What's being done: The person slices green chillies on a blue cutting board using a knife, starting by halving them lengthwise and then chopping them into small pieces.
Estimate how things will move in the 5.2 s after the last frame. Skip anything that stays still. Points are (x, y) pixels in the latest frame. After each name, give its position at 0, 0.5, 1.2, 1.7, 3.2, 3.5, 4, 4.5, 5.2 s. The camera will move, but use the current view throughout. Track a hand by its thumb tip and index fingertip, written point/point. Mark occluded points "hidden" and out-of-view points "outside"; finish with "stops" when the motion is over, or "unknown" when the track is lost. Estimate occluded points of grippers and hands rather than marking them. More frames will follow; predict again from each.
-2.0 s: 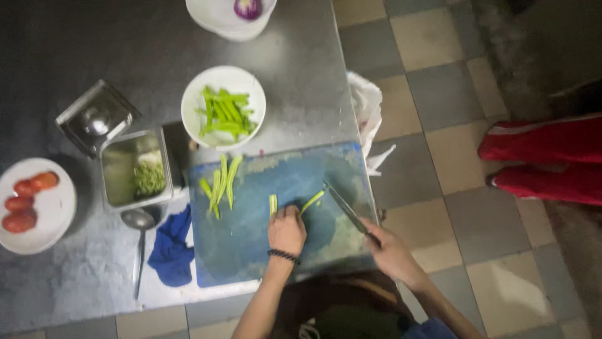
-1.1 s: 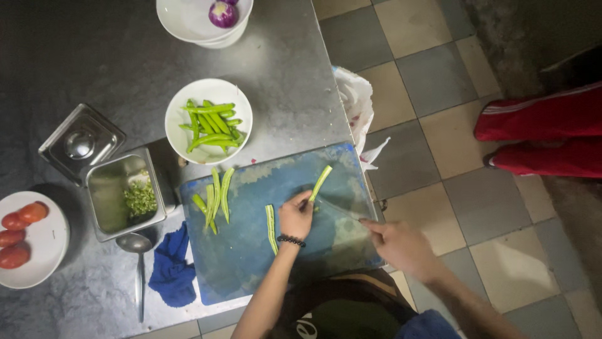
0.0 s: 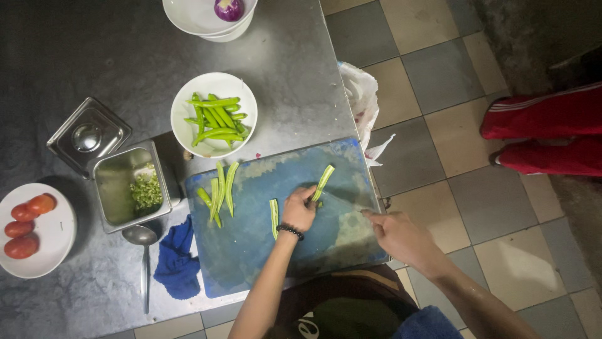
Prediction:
kitchen knife: (350, 202) (349, 201) (345, 198) (345, 200) (334, 222) (330, 225) (338, 220) (336, 220) (331, 215)
green chilli half: (323, 184) (319, 182) (314, 185) (311, 194) (256, 187) stops
green chilli half: (275, 218) (275, 218) (275, 218) (275, 218) (278, 227) (291, 205) (305, 187) (306, 184) (300, 183)
pale chilli seed core: hidden hidden hidden (325, 181) (315, 162) stops
left hand: (313, 203)/(316, 187) (311, 203)/(314, 187) (307, 206)/(312, 190) (302, 216)/(307, 201) (271, 229)/(262, 218) (293, 221)/(287, 214) (304, 209)/(300, 193) (302, 207)/(299, 192) (300, 202)/(295, 188)
right hand: (379, 225)/(368, 219) (371, 220)/(359, 208) (363, 219)/(352, 204) (361, 221)/(351, 205) (352, 248)/(346, 229) (353, 250)/(346, 233) (359, 245)/(352, 229) (356, 246)/(349, 232) (346, 243)/(341, 229)

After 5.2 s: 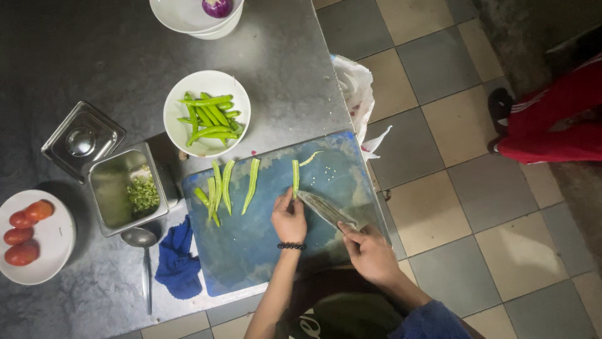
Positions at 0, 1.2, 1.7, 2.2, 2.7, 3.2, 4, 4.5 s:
kitchen knife: (329, 211) (334, 206) (333, 207) (331, 207) (338, 207) (340, 199) (337, 213) (337, 212)
green chilli half: (295, 181) (301, 194) (300, 204) (297, 202) (304, 204) (309, 201) (304, 202) (305, 205)
left hand: (297, 199)/(292, 186) (300, 212)/(298, 197) (303, 210)/(296, 196) (300, 207)/(293, 192) (307, 212)/(300, 194) (309, 213)/(306, 196) (303, 208)/(301, 197) (304, 207)/(301, 194)
right hand: (345, 238)/(339, 225) (350, 231)/(342, 218) (347, 231)/(339, 219) (345, 233)/(336, 220) (351, 232)/(343, 219) (352, 224)/(341, 211) (359, 221)/(346, 213) (357, 220)/(345, 212)

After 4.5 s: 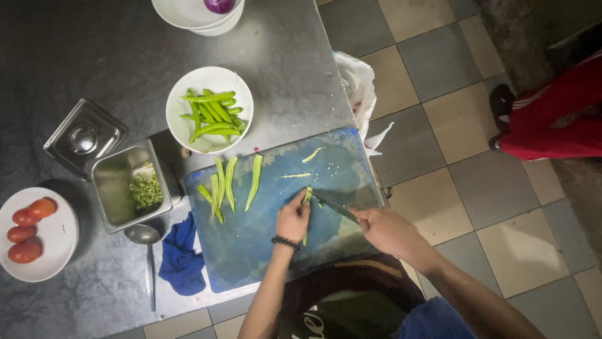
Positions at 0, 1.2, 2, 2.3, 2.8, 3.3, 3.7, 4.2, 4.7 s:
kitchen knife: (339, 208) (300, 256) (316, 163) (345, 87) (351, 82) (361, 84) (347, 99) (348, 164) (354, 181)
green chilli half: (307, 202) (211, 190) stops
pale chilli seed core: (313, 154) (313, 154) (310, 149) (328, 100) (331, 95) hidden hidden hidden hidden
left hand: (306, 203)/(303, 190) (203, 221)/(176, 213) (198, 241)/(184, 231) (211, 263)/(196, 257) (229, 266)/(214, 262) (215, 209)/(203, 200) (207, 186)/(197, 176) (218, 100)/(209, 104) (207, 88)/(204, 91)
right hand: (359, 216)/(347, 208) (349, 270)/(325, 257) (343, 192)/(339, 176) (370, 117)/(366, 102) (366, 101)/(363, 92) (373, 102)/(372, 93) (353, 94)/(346, 92) (352, 192)/(354, 185) (358, 212)/(366, 202)

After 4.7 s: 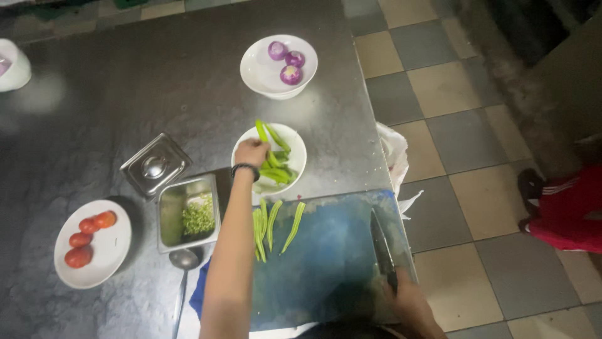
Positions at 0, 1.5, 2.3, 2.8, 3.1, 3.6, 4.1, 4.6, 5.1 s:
kitchen knife: (384, 250) (364, 248) (363, 261) (360, 268) (355, 278) (347, 291) (333, 283) (334, 284) (382, 280)
green chilli: (262, 132) (347, 261) (348, 264) (342, 273) (341, 272) (336, 269) (325, 266) (326, 262) (337, 271)
left hand: (267, 146)/(263, 148) (346, 271)/(344, 256) (345, 273)/(343, 262) (331, 293)/(331, 283) (328, 293)/(329, 285) (324, 294)/(327, 290) (319, 288)/(321, 288) (320, 289)/(320, 278) (329, 285)/(325, 277)
right hand: (386, 283)/(394, 273) (377, 273)/(376, 270) (371, 282)/(367, 286) (368, 290)/(365, 296) (363, 300)/(360, 305) (356, 314)/(354, 316) (329, 316)/(338, 317) (334, 311)/(339, 318) (390, 316)/(396, 301)

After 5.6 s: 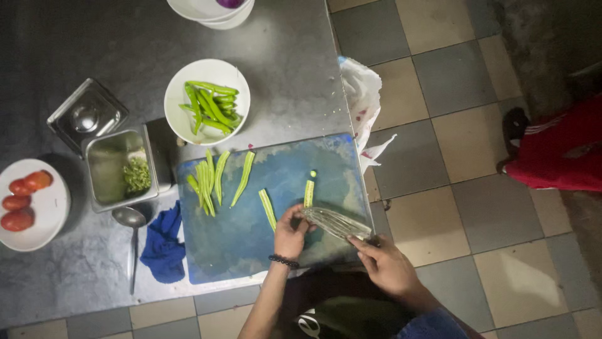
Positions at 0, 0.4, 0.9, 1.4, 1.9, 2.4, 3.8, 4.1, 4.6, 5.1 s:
kitchen knife: (340, 224) (346, 225) (348, 223) (353, 214) (353, 213) (344, 215) (348, 192) (350, 185) (348, 196) (338, 203)
green chilli: (309, 196) (310, 192) (319, 195) (320, 196) (319, 195) (315, 184) (318, 194) (304, 191) (291, 158) (271, 164)
pale chilli seed core: hidden hidden hidden hidden hidden hidden (322, 163) (327, 148) stops
left hand: (308, 220)/(306, 208) (310, 215)/(307, 199) (313, 213)/(313, 205) (312, 213)/(315, 207) (310, 210)/(312, 207) (309, 202)/(311, 198) (313, 212)/(314, 207) (296, 210)/(297, 200) (277, 179)/(281, 166) (267, 185)/(266, 175)
right hand: (359, 255)/(349, 237) (363, 258)/(354, 240) (368, 252)/(357, 236) (372, 245)/(360, 226) (372, 244)/(362, 226) (361, 243)/(352, 228) (360, 222)/(351, 207) (364, 214)/(357, 199) (363, 224)/(356, 208) (357, 230)/(349, 215)

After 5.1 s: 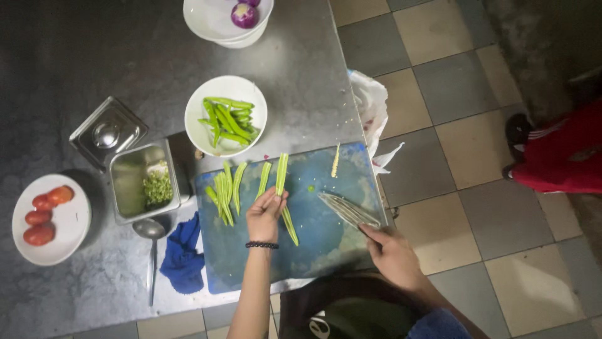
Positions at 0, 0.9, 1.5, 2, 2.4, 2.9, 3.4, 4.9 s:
kitchen knife: (350, 212) (340, 218) (351, 228) (352, 226) (352, 222) (352, 220) (358, 214) (345, 127)
green chilli: (281, 175) (248, 185) stops
green chilli half: (290, 226) (293, 210) (309, 210) (315, 213) (319, 216) (319, 219) (306, 211) (248, 201)
pale chilli seed core: (336, 161) (336, 161) (336, 161) (336, 161) (336, 161) (336, 161) (336, 161) (350, 127)
left hand: (277, 196)/(276, 186) (300, 221)/(290, 202) (315, 221)/(312, 203) (319, 223)/(321, 211) (322, 228)/(327, 216) (318, 231)/(321, 212) (299, 227)/(298, 213) (230, 226)/(215, 216)
right hand: (370, 239)/(362, 224) (359, 249)/(351, 231) (371, 257)/(363, 241) (370, 255)/(361, 238) (368, 252)/(361, 235) (365, 248)/(358, 235) (372, 244)/(368, 229) (359, 153)/(361, 144)

